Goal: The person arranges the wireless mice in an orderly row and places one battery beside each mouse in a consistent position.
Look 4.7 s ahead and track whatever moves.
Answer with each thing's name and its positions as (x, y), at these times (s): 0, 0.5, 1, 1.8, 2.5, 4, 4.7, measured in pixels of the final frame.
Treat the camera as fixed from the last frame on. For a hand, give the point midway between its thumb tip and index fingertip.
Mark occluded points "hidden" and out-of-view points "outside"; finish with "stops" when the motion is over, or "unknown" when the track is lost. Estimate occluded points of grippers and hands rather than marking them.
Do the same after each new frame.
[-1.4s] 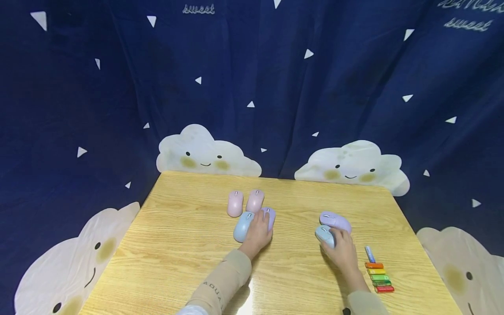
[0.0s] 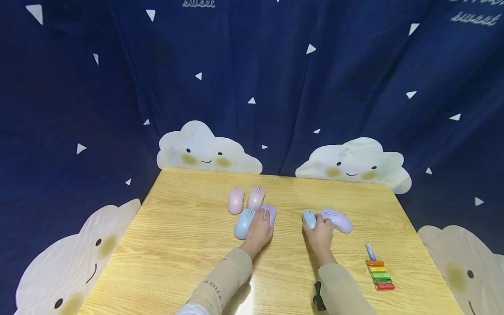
light blue wireless mouse: (245, 224) (245, 224) (245, 224) (245, 224) (243, 226) (240, 219) (219, 214)
left hand: (272, 218) (272, 218) (275, 218) (280, 218) (261, 215) (245, 216) (225, 210)

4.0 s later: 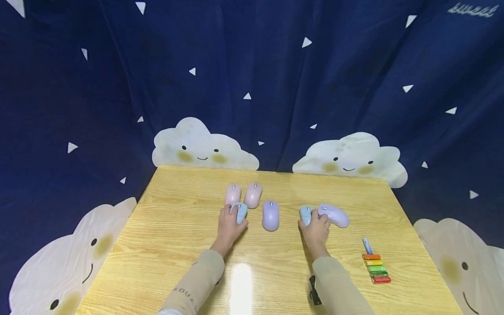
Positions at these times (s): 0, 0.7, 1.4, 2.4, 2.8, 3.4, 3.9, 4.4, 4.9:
light blue wireless mouse: (237, 216) (216, 211) stops
left hand: (243, 213) (222, 207) stops
right hand: (308, 217) (308, 216) (308, 216) (326, 200) (331, 206) (331, 213) (332, 212) (333, 210) (334, 208)

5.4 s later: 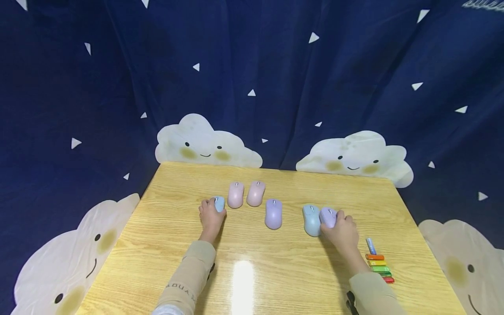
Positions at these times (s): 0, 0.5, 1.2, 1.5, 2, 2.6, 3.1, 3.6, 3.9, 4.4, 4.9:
lavender wireless mouse: (332, 221) (323, 235) (317, 252) stops
left hand: (222, 205) (222, 205) (222, 205) (222, 205) (222, 204) (225, 198) (238, 190) (246, 192) stops
right hand: (333, 221) (325, 235) (320, 248) stops

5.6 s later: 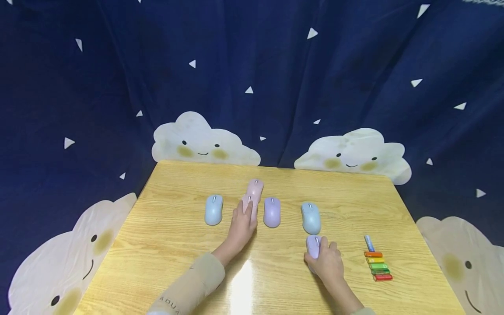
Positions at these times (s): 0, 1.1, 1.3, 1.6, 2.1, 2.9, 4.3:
pink wireless mouse: (248, 209) (271, 242) stops
left hand: (256, 210) (278, 243) (279, 243) (281, 245) (282, 246) (269, 208) (263, 195)

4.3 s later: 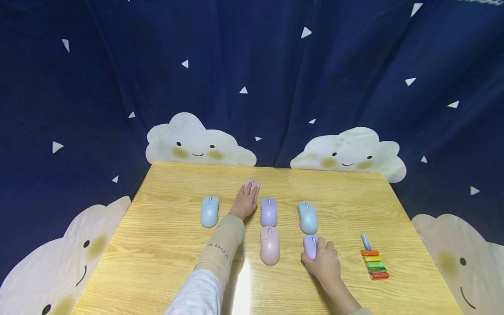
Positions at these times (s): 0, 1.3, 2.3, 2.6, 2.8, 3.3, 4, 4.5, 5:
pink wireless mouse: (250, 192) (248, 196) (245, 201) (242, 208) (237, 212) (225, 226) (203, 239) stops
left hand: (259, 195) (255, 196) (252, 202) (248, 208) (244, 212) (231, 226) (211, 238) stops

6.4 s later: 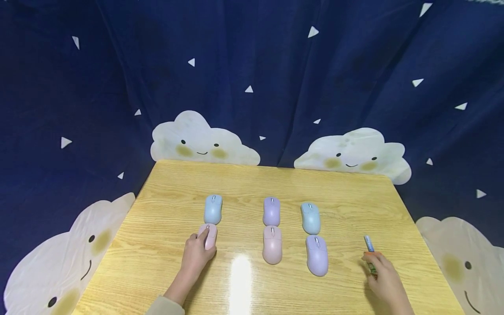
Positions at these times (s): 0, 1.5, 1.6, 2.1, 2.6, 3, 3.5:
red battery: hidden (381, 280) (381, 280) (380, 273) (366, 237) (345, 216) (332, 212)
right hand: (368, 267) (375, 282) (375, 282) (375, 273) (363, 235) (343, 213) (330, 210)

